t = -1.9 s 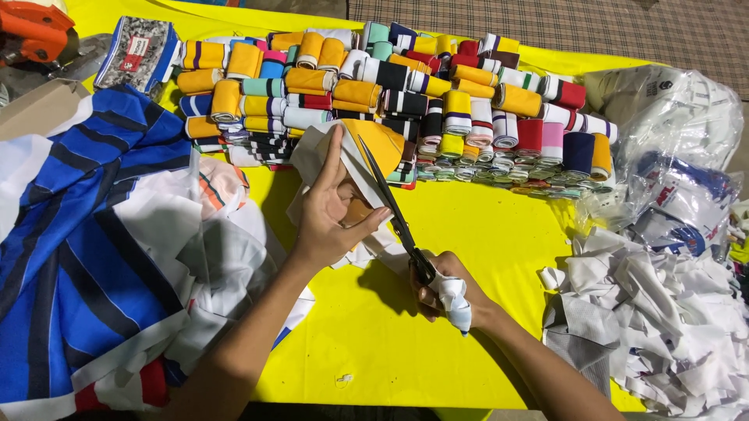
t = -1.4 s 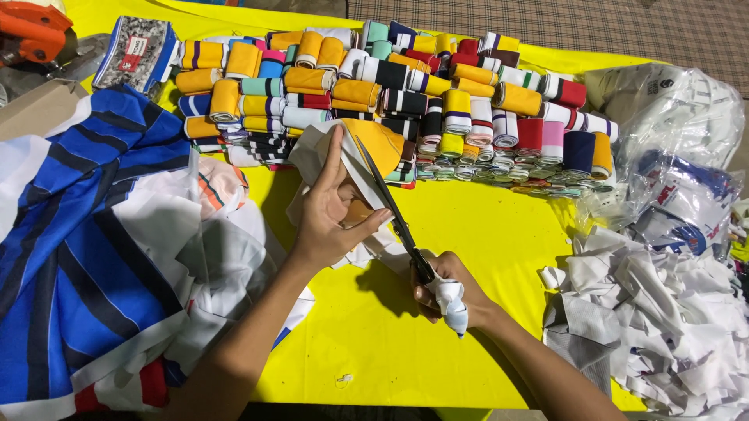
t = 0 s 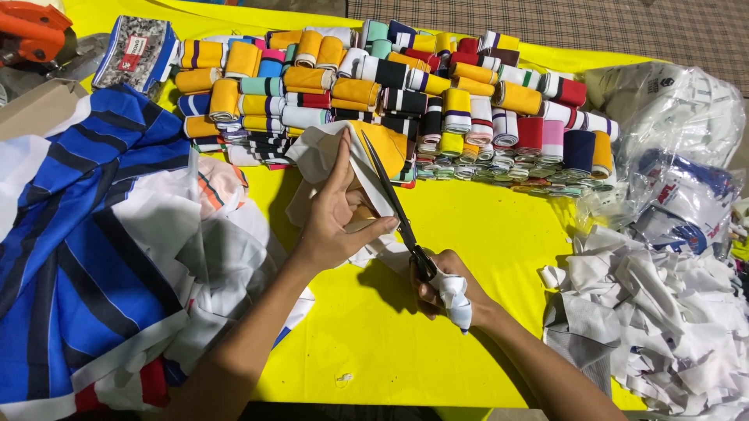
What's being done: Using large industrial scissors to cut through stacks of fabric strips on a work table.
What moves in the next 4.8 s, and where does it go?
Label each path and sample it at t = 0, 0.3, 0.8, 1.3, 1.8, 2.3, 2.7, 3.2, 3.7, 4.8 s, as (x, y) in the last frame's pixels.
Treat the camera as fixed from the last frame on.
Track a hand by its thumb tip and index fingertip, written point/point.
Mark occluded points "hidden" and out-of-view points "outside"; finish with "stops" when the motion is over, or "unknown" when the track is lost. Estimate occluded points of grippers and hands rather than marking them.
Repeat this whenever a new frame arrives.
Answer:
left hand: (392, 224)/(341, 133) (394, 225)/(342, 133) (400, 234)/(349, 138) (402, 240)/(355, 144) (404, 242)/(354, 141) (404, 243)/(354, 142) (401, 244)/(352, 143) (361, 185)/(329, 138) (374, 203)/(344, 141) (379, 205)/(336, 132)
right hand: (404, 287)/(413, 296) (408, 284)/(413, 294) (411, 284)/(415, 297) (408, 282)/(413, 296) (407, 284)/(415, 297) (406, 286)/(415, 300) (404, 286)/(415, 301) (403, 289)/(416, 303) (409, 292)/(425, 307) (404, 292)/(419, 300)

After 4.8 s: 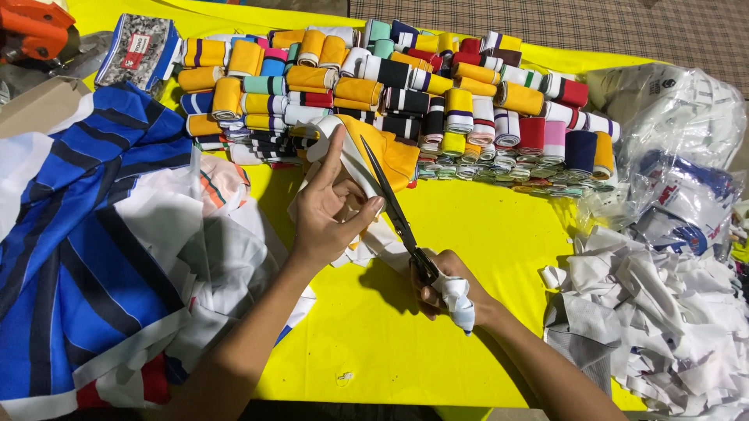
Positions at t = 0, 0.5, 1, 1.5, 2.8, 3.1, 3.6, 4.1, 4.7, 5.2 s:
left hand: (380, 203)/(337, 129) (379, 205)/(335, 131) (385, 212)/(340, 134) (385, 210)/(340, 134) (388, 213)/(341, 132) (392, 217)/(343, 134) (395, 218)/(347, 134) (397, 221)/(351, 135) (376, 202)/(341, 140) (346, 175)/(333, 135)

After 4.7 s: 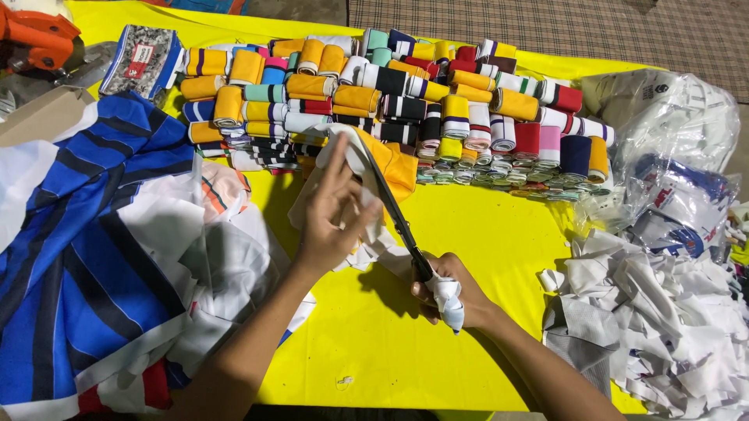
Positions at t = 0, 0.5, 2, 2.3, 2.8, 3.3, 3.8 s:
left hand: (375, 208)/(341, 147) (346, 181)/(333, 142) (373, 209)/(334, 143) (373, 209)/(333, 142) (377, 211)/(336, 143) (380, 214)/(340, 143) (384, 217)/(344, 143)
right hand: (400, 290)/(416, 300) (400, 295)/(422, 309) (408, 294)/(425, 314) (402, 290)/(424, 311) (406, 292)/(420, 310) (402, 289)/(421, 307) (404, 288)/(415, 303)

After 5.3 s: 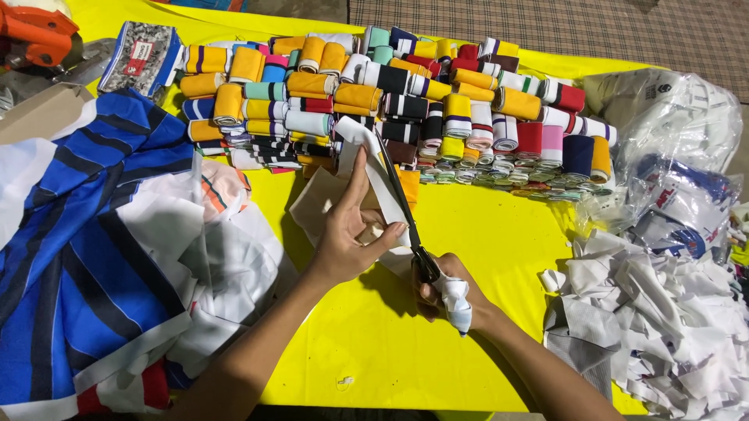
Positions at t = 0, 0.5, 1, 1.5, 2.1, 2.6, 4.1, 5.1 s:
large black scissors with cloth-wrapped handle: (417, 246) (418, 246) (420, 246) (421, 245) (424, 246) (410, 248) (428, 252) (455, 208)
yellow fabric piece with white border: (382, 182) (383, 183) (387, 186) (387, 185) (389, 187) (378, 192) (353, 181) (367, 208)
left hand: (399, 230)/(359, 151) (399, 230)/(358, 152) (403, 236)/(365, 154) (403, 237)/(366, 156) (408, 244)/(375, 165) (323, 175)/(327, 140) (306, 156)/(318, 140) (397, 230)/(413, 224)
right hand: (406, 284)/(421, 302) (409, 283)/(421, 300) (411, 282)/(423, 301) (410, 281)/(423, 303) (409, 285)/(424, 304) (404, 295)/(419, 307) (496, 282)/(480, 309) (435, 253)/(429, 248)

